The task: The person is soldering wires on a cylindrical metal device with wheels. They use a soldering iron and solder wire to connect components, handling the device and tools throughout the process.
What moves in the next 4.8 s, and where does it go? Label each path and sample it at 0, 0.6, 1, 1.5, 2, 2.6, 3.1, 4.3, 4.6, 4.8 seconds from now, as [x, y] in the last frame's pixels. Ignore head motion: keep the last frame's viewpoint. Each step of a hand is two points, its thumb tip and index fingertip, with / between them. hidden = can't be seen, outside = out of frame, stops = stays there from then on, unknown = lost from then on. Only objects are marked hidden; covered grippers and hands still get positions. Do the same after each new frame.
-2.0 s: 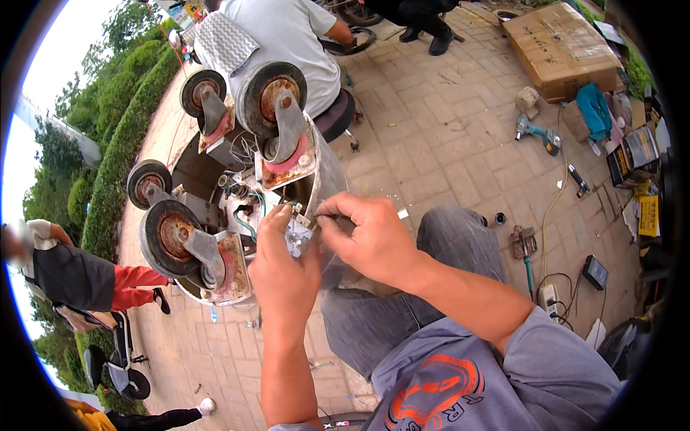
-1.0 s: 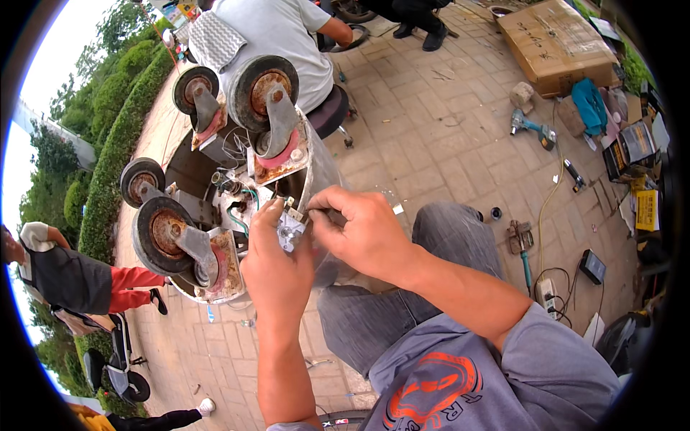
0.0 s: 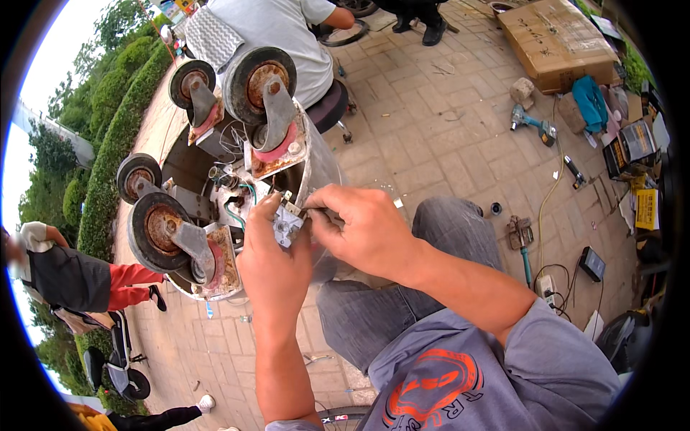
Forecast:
small metal thermostat switch: [288, 223] [288, 223] [288, 222] [288, 223] [288, 223] [289, 223] [286, 224] [272, 218] stops

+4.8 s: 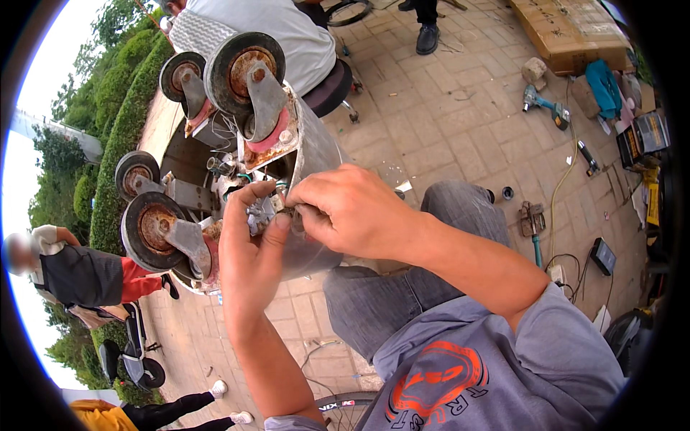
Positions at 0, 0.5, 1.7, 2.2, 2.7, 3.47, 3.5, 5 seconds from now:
left hand: [286, 217]/[267, 188] [285, 217]/[265, 188] [285, 218]/[267, 188] [286, 218]/[267, 189] [285, 217]/[265, 188] [284, 217]/[266, 189] [284, 218]/[266, 189] [304, 221]/[273, 194]

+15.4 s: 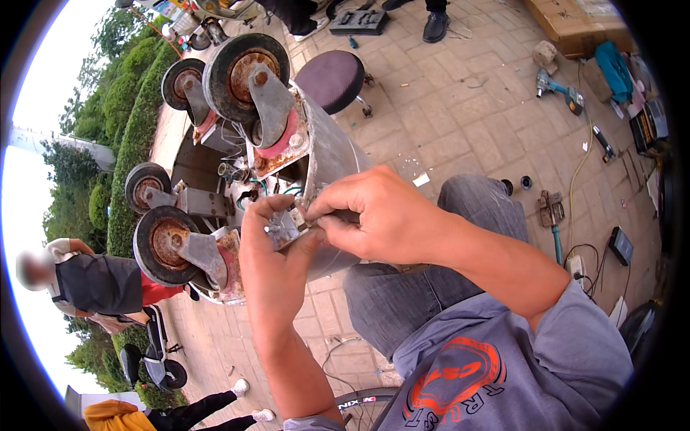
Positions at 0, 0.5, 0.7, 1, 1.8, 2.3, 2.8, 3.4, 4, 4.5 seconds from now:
small metal thermostat switch: [286, 227] [284, 227] [285, 227] [285, 225] [287, 227] [290, 221] [295, 223] [296, 219] [268, 210] [286, 200]
slim gray metal hand tool: [343, 217] [340, 215] [342, 216] [338, 210] [344, 210] [408, 181] [347, 179] [353, 176] [312, 179] [352, 229]
left hand: [314, 229]/[284, 201] [316, 229]/[284, 202] [317, 229]/[286, 203] [317, 228]/[285, 202] [321, 232]/[288, 204] [319, 232]/[281, 203] [323, 235]/[292, 201] [329, 235]/[296, 203] [287, 225]/[253, 181] [302, 215]/[259, 187]
right hand: [328, 223]/[314, 213] [326, 218]/[313, 210] [328, 219]/[316, 211] [327, 218]/[315, 210] [330, 218]/[320, 209] [397, 180]/[387, 186] [337, 191]/[352, 186] [345, 184]/[358, 179] [297, 196]/[293, 181] [309, 211]/[315, 221]

